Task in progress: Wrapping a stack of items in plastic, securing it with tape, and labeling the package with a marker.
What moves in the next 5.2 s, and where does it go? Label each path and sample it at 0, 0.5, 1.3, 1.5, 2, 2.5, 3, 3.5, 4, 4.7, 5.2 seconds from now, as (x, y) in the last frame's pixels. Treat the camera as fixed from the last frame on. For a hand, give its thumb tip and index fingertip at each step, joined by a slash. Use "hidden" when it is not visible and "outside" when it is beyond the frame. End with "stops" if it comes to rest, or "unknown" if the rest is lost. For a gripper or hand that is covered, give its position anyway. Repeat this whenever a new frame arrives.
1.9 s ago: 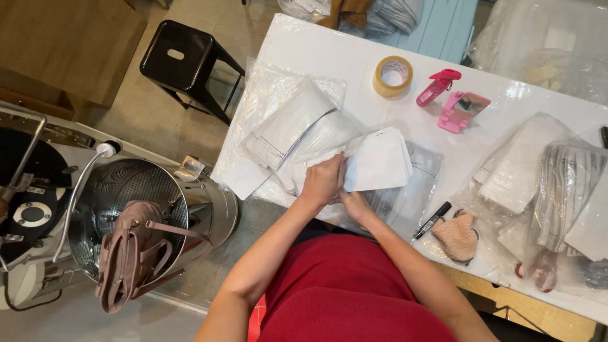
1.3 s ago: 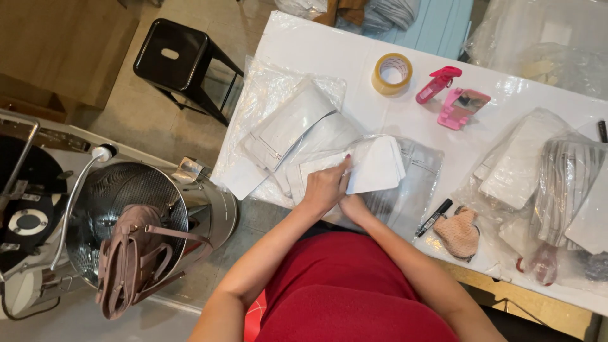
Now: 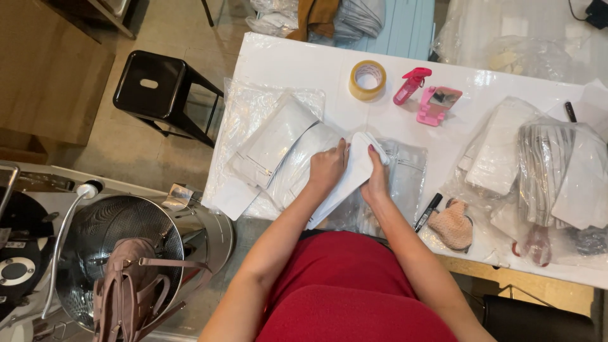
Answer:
stack of white fabric pieces: (350, 175) (351, 169) (354, 180) (359, 177) (350, 180) (331, 184) (321, 186) (321, 183) (335, 179) (334, 184) (320, 183)
left hand: (347, 148)/(344, 141) (348, 134)/(345, 134) (357, 147)/(359, 139) (355, 154)/(359, 138) (346, 151)/(345, 140) (356, 162)/(358, 149) (358, 167)/(361, 159) (362, 174)/(365, 172) (355, 179)/(333, 135) (340, 159)/(329, 142) (352, 160)/(352, 151)
right hand: (367, 145)/(364, 144) (358, 142)/(358, 141) (362, 141)/(354, 139) (363, 148)/(356, 145) (357, 154)/(348, 153) (360, 166)/(355, 162) (358, 162)/(351, 168) (355, 163)/(351, 170) (350, 162)/(346, 160) (344, 162)/(335, 162) (346, 164)/(336, 160)

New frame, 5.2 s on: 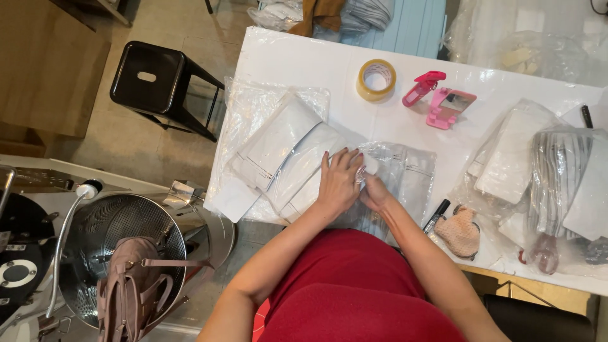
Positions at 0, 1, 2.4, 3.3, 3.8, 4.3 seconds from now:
stack of white fabric pieces: (328, 188) (323, 180) (320, 187) (316, 177) (314, 175) hidden
left hand: (363, 169)/(363, 158) (366, 167)/(370, 154) (332, 208)/(303, 176) (323, 197)/(324, 192) (322, 197)/(323, 193) (327, 197)/(330, 196)
right hand: (355, 170)/(345, 165) (348, 165)/(340, 168) (324, 187)/(318, 181) (325, 168)/(322, 170) (329, 180)/(321, 181) (331, 185)/(323, 181)

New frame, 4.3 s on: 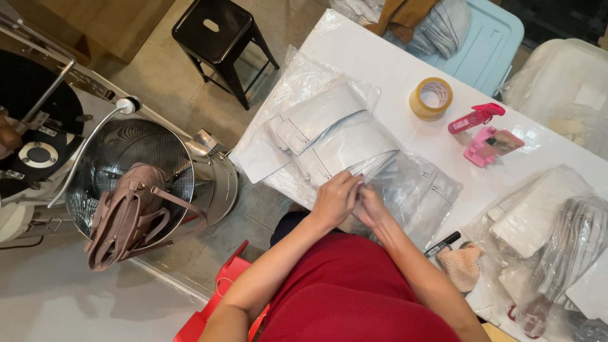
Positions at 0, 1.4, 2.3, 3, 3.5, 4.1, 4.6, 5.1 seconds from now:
clear plastic bag of stacked fabric pieces: (334, 141) (334, 141) (335, 137) (370, 116) (363, 124) (361, 124) (367, 127) (361, 117)
left hand: (360, 183)/(362, 183) (359, 187)/(364, 187) (398, 171)/(403, 172) (349, 36)/(362, 46) (342, 59)/(355, 48) (366, 66)/(360, 30) (359, 101)/(360, 37) (328, 154)/(322, 115)
right hand: (355, 181)/(347, 176) (350, 175)/(339, 177) (365, 150)/(356, 149) (374, 121)/(385, 110) (367, 78)/(382, 60) (361, 83)/(368, 69) (360, 113)/(361, 102) (338, 169)/(342, 175)

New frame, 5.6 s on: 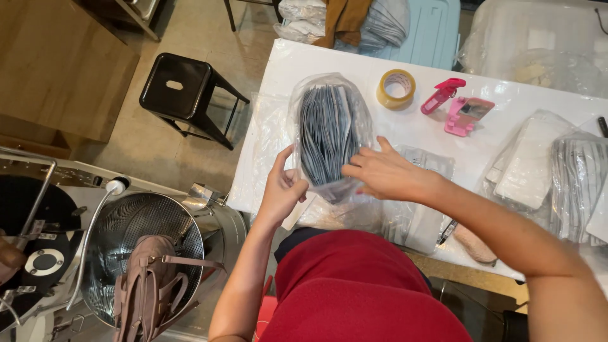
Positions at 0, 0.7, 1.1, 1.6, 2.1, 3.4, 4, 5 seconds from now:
clear plastic bag of stacked fabric pieces: (330, 135) (339, 134) (333, 136) (339, 150) (332, 154) (339, 154) (335, 152) (335, 143)
left hand: (302, 187)/(294, 147) (358, 188)/(318, 148) (298, 175)/(290, 192) (298, 169)/(271, 175) (278, 163)/(255, 159) (299, 168)/(300, 135) (290, 173)/(305, 177) (370, 162)/(353, 113)
right hand: (362, 189)/(352, 174) (350, 79)/(336, 50) (380, 53)/(383, 64) (413, 134)/(396, 85) (360, 116)/(358, 109) (364, 126)/(352, 111) (400, 154)/(375, 124) (386, 91)/(368, 86)

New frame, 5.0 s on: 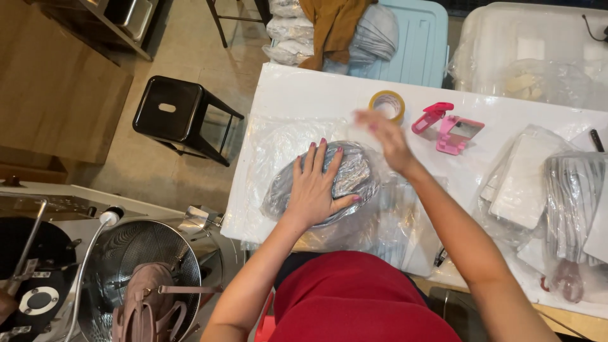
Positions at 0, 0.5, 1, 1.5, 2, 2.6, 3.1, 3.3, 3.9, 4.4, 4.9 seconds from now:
clear plastic bag of stacked fabric pieces: (323, 182) (323, 182) (323, 188) (323, 188) (323, 188) (323, 188) (324, 197) (317, 202) stops
roll of yellowish packing tape: (387, 108) (384, 100) (372, 80) (326, 124) (318, 132) (314, 125) (314, 132) (330, 134) (318, 143) (317, 151) (314, 154)
left hand: (360, 200)/(341, 149) (364, 203)/(341, 149) (352, 157)/(315, 107) (321, 155)/(300, 119) (310, 158)/(290, 127) (316, 142)/(298, 116) (319, 152)/(293, 127) (334, 156)/(319, 131) (322, 153)/(302, 131) (304, 152)/(293, 146) (321, 155)/(304, 150)
right hand: (373, 125)/(355, 119) (380, 118)/(384, 118) (390, 105)/(379, 101) (356, 134)/(351, 138) (330, 141)/(325, 123) (330, 150)/(333, 107) (345, 195)/(352, 153) (360, 171)/(380, 128) (305, 150)/(327, 131) (323, 154)/(325, 143) (303, 169)/(325, 149)

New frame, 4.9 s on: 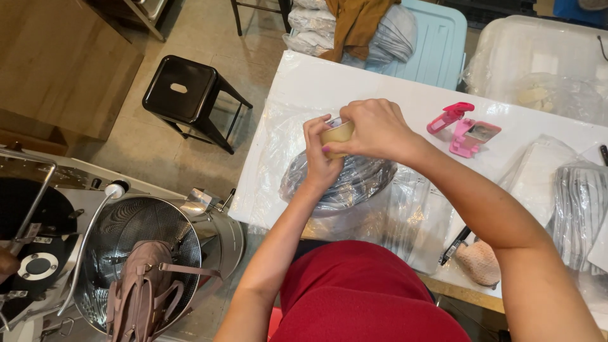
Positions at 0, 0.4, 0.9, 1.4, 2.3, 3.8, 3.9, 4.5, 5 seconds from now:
roll of yellowish packing tape: (338, 136) (337, 134) (335, 137) (339, 137) (340, 136) (344, 144) (342, 143) (346, 144) (351, 146)
left hand: (343, 139)/(328, 131) (329, 137)/(316, 129) (329, 141)/(322, 132) (330, 141)/(326, 130) (334, 142)/(319, 132) (340, 145)/(328, 134) (339, 146)/(327, 136) (331, 146)/(323, 139) (340, 148)/(328, 143)
right hand: (327, 149)/(350, 132) (346, 135)/(341, 125) (320, 146)/(349, 130) (324, 142)/(349, 132) (339, 137)/(348, 129) (335, 146)/(358, 139) (331, 150)/(353, 136) (344, 146)/(357, 137) (357, 147)/(357, 139)

